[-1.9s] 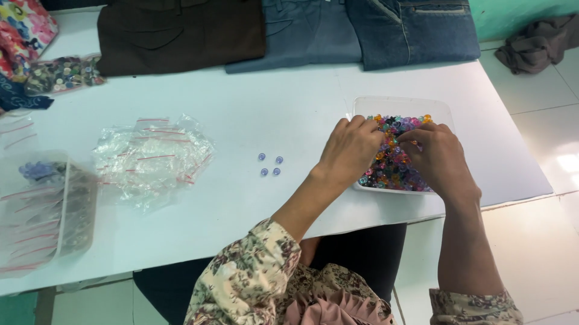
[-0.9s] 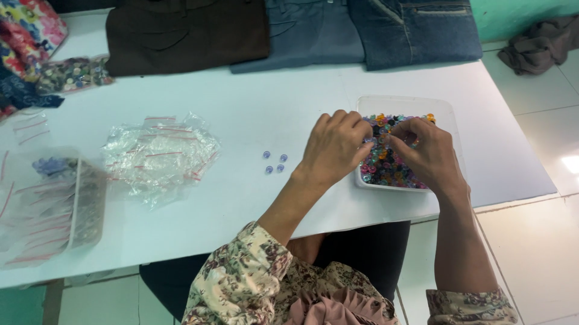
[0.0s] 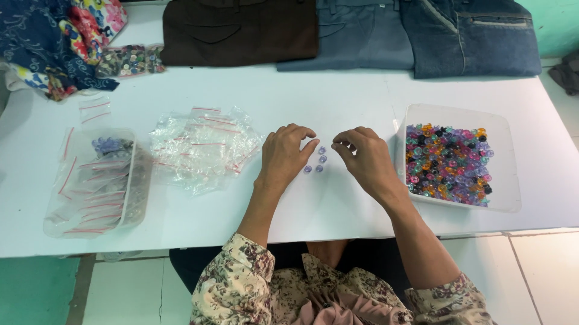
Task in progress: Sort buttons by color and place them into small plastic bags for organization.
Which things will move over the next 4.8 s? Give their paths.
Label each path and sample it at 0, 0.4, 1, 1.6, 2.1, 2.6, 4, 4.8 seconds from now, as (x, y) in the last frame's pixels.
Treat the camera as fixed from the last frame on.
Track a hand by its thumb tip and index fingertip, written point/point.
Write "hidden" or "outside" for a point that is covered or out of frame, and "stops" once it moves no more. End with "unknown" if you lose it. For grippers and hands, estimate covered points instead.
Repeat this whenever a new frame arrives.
left hand: (315, 142)/(312, 136) (411, 147)/(413, 139) (411, 156)/(415, 153) (375, 143)/(379, 140) (307, 140)/(310, 135) (390, 147)/(396, 140) (313, 183)/(313, 178) (201, 182)/(202, 177)
right hand: (338, 147)/(337, 141) (448, 148)/(448, 141) (432, 164)/(428, 159) (428, 149)/(425, 139) (329, 143)/(326, 136) (436, 161)/(432, 153) (333, 182)/(330, 176) (222, 149)/(220, 135)

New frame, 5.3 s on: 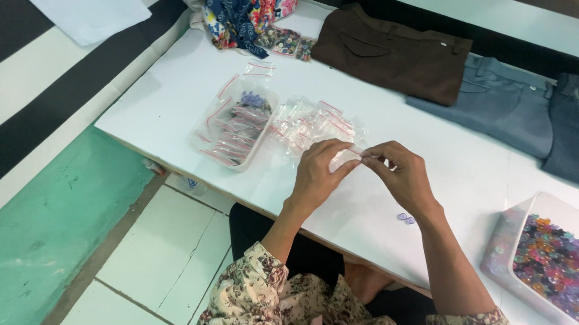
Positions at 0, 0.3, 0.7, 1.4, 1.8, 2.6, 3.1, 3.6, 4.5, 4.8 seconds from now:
small clear zip bag with red stripe: (346, 157) (408, 146) (416, 159) (414, 164) (411, 157) (410, 161) (411, 161) (400, 143) (411, 164) (403, 150)
translucent purple button: (424, 186) (424, 186) (424, 185) (425, 182) (425, 180) (435, 161) hidden hidden hidden hidden
left hand: (358, 162)/(351, 146) (409, 149)/(409, 146) (411, 161)/(411, 157) (427, 180)/(431, 154) (421, 174)/(420, 145) (422, 178)/(420, 148) (422, 180)/(421, 150) (411, 162)/(406, 131) (421, 183)/(422, 153) (414, 169)/(413, 137)
right hand: (364, 161)/(364, 155) (424, 156)/(434, 142) (413, 168)/(426, 162) (424, 171)/(420, 164) (430, 179)/(431, 172) (437, 162)/(438, 151) (444, 161)/(446, 149) (413, 195)/(409, 185) (429, 167)/(433, 153) (428, 189)/(427, 182)

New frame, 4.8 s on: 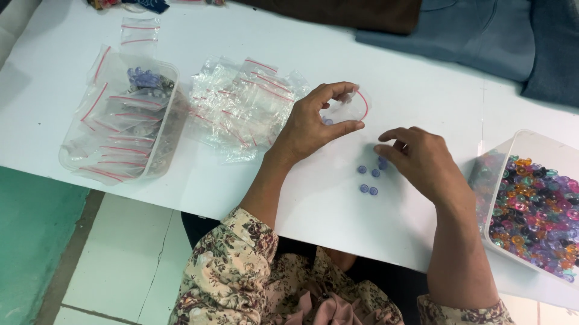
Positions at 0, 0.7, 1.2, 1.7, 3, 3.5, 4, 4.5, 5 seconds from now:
small clear zip bag with red stripe: (346, 108) (358, 125) (360, 126) (346, 108) (342, 105) (346, 109) (362, 129) (357, 123) (357, 117)
translucent purple button: (383, 166) (393, 124) (369, 132) hidden hidden hidden hidden hidden hidden
translucent purple button: (373, 190) (373, 190) (373, 190) (373, 190) (373, 190) (381, 162) (391, 128) hidden hidden
left hand: (362, 130)/(355, 88) (371, 144)/(372, 110) (374, 149)/(373, 108) (361, 130)/(355, 89) (357, 122)/(349, 83) (360, 128)/(353, 88) (378, 151)/(377, 112) (363, 119)/(379, 100) (352, 100)/(382, 99)
right hand: (383, 149)/(384, 139) (391, 131)/(389, 119) (384, 126)/(385, 111) (371, 176)/(364, 160) (370, 186)/(363, 163) (367, 184)/(363, 177) (385, 133)/(391, 122) (403, 113)/(405, 101) (356, 142)/(363, 131)

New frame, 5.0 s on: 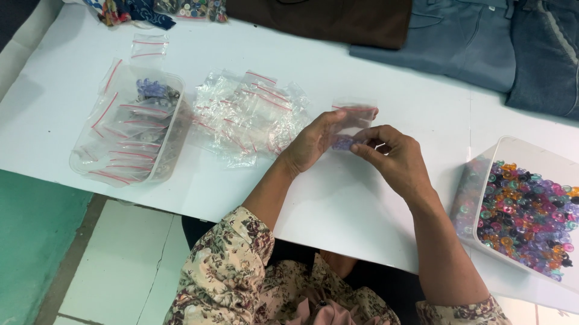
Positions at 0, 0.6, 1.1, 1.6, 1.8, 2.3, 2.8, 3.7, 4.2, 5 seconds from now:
small clear zip bag with red stripe: (352, 125) (373, 113) (379, 117) (370, 113) (368, 112) (369, 117) (369, 119) (371, 128) (373, 130) (365, 130)
left hand: (346, 109)/(375, 108) (362, 141)/(362, 116) (371, 144)/(368, 133) (359, 128)/(357, 122) (357, 121)/(357, 126) (366, 130)/(364, 125) (367, 136)/(361, 133) (369, 141)/(359, 144) (370, 133)/(364, 134) (366, 121)/(362, 122)
right hand: (351, 148)/(358, 138) (365, 132)/(368, 131) (364, 130)/(367, 134) (369, 123)/(369, 132) (373, 124)/(373, 132) (369, 130)/(371, 126) (366, 129)/(370, 126) (377, 119)/(375, 120) (368, 125)/(370, 125) (352, 132)/(356, 129)

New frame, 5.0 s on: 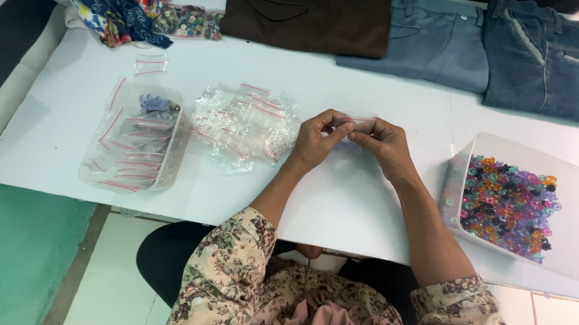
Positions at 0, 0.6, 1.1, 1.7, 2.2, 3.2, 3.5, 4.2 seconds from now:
small clear zip bag with red stripe: (353, 132) (352, 130) (352, 133) (352, 130) (354, 132) (336, 133) (293, 118) (137, 88)
left hand: (353, 124)/(350, 125) (352, 121)/(350, 123) (353, 124)/(351, 125) (350, 120)/(349, 122) (359, 130)/(355, 130) (325, 116)/(324, 107) (201, 110)/(192, 102) (172, 132)/(159, 122)
right hand: (341, 134)/(345, 131) (343, 140)/(347, 139) (337, 146)/(343, 144) (360, 123)/(358, 130) (363, 121)/(360, 123) (337, 133)/(338, 130) (296, 111)/(295, 110) (150, 86)/(145, 66)

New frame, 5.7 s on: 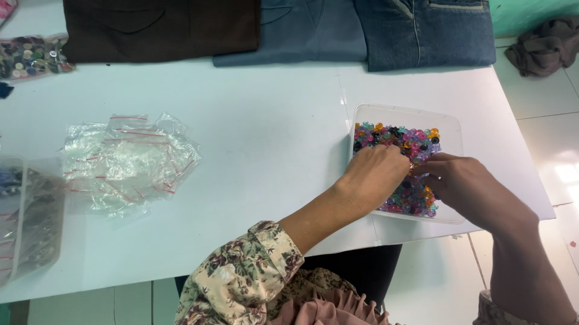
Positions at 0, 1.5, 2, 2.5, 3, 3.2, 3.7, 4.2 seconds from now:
left hand: (382, 170)/(391, 178) (394, 170)/(398, 172) (354, 164)/(351, 160) (248, 163)/(246, 155) (324, 158)/(326, 145) (372, 153)/(379, 160) (390, 148)/(391, 151) (282, 168)/(279, 157)
right hand: (433, 185)/(409, 173) (410, 182)/(417, 184) (363, 163)/(357, 156) (263, 158)/(257, 152) (349, 167)/(343, 157) (407, 167)/(404, 162) (400, 178)/(400, 172) (338, 178)/(337, 161)

